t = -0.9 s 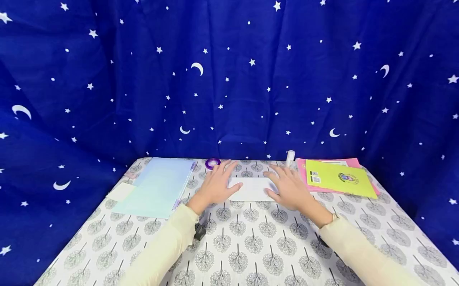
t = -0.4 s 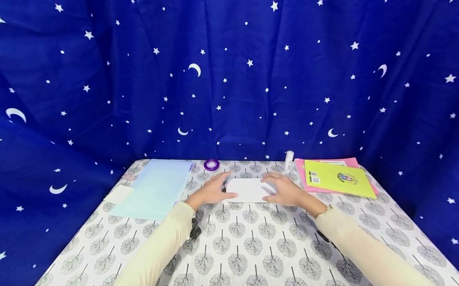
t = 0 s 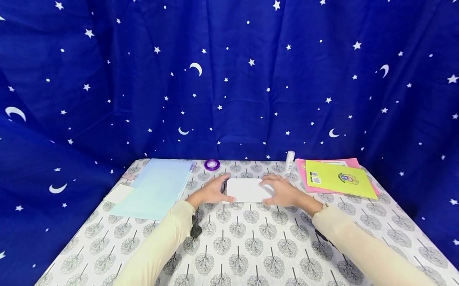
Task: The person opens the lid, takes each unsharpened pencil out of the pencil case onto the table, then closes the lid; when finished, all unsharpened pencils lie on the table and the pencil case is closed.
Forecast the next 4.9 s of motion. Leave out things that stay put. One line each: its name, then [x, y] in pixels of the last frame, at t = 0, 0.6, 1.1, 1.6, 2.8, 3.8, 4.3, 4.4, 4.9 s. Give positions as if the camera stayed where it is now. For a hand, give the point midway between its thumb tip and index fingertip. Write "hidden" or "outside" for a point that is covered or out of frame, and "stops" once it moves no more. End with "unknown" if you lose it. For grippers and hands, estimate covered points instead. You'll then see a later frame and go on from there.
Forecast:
right hand: [269, 193] [268, 193] [267, 194] [267, 193] [267, 193] [269, 184] [275, 170] [276, 167] [282, 167]

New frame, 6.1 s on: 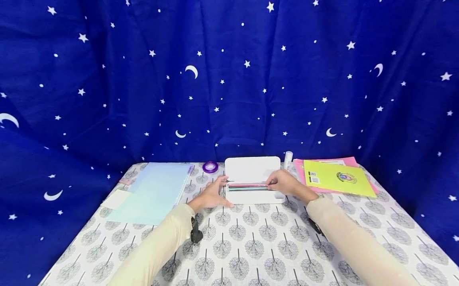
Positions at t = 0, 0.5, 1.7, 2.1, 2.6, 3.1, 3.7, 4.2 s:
red pencil: [253, 185] [255, 185] [257, 206] [257, 210] stops
right hand: [274, 187] [274, 184] [280, 206] [279, 211] [278, 215] [280, 213] [278, 196] [275, 186]

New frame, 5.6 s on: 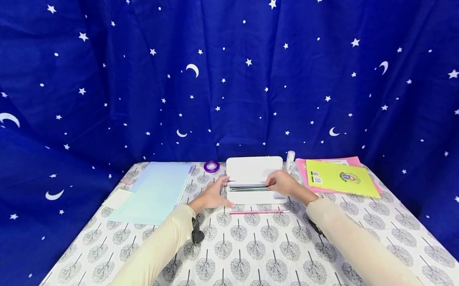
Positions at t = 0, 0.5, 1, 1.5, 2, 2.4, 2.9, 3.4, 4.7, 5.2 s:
black pencil: [255, 185] [255, 185] [258, 191] [258, 204] [258, 213] stops
right hand: [275, 188] [274, 187] [277, 191] [278, 205] [278, 212] [278, 215] [278, 214] [277, 212] [274, 187] [273, 187]

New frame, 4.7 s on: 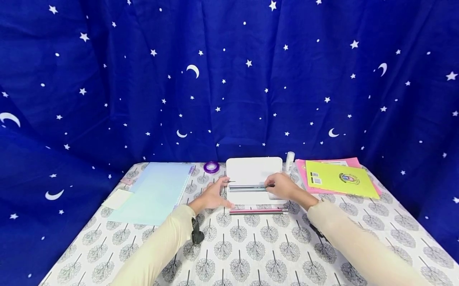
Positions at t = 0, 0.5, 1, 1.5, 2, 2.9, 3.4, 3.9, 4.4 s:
teal pencil: [255, 190] [255, 190] [254, 189] [255, 186] [256, 191] [258, 213] stops
right hand: [273, 188] [272, 188] [274, 187] [275, 188] [278, 191] [279, 213] stops

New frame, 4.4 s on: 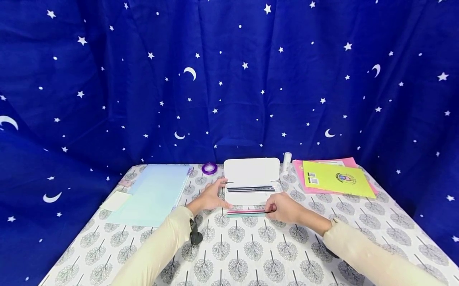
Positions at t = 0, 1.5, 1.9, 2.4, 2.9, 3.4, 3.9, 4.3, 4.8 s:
gray and black pencil: [252, 188] [252, 188] [252, 190] [252, 190] [253, 190] [255, 189] [257, 199] [258, 210] [259, 217]
right hand: [275, 215] [269, 190] [269, 190] [269, 192] [270, 190] [272, 189] [275, 200] [278, 211] [277, 218]

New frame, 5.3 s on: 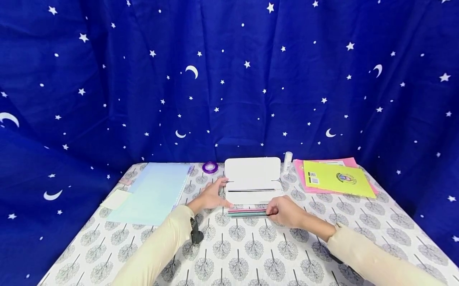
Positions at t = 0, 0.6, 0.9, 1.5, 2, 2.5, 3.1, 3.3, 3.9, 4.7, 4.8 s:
dark blue pencil: [252, 191] [252, 191] [252, 191] [252, 191] [253, 190] [253, 191] [254, 193] [256, 199] [257, 216] stops
right hand: [276, 217] [274, 201] [272, 192] [271, 189] [270, 189] [271, 190] [276, 193] [278, 199] [279, 215] stops

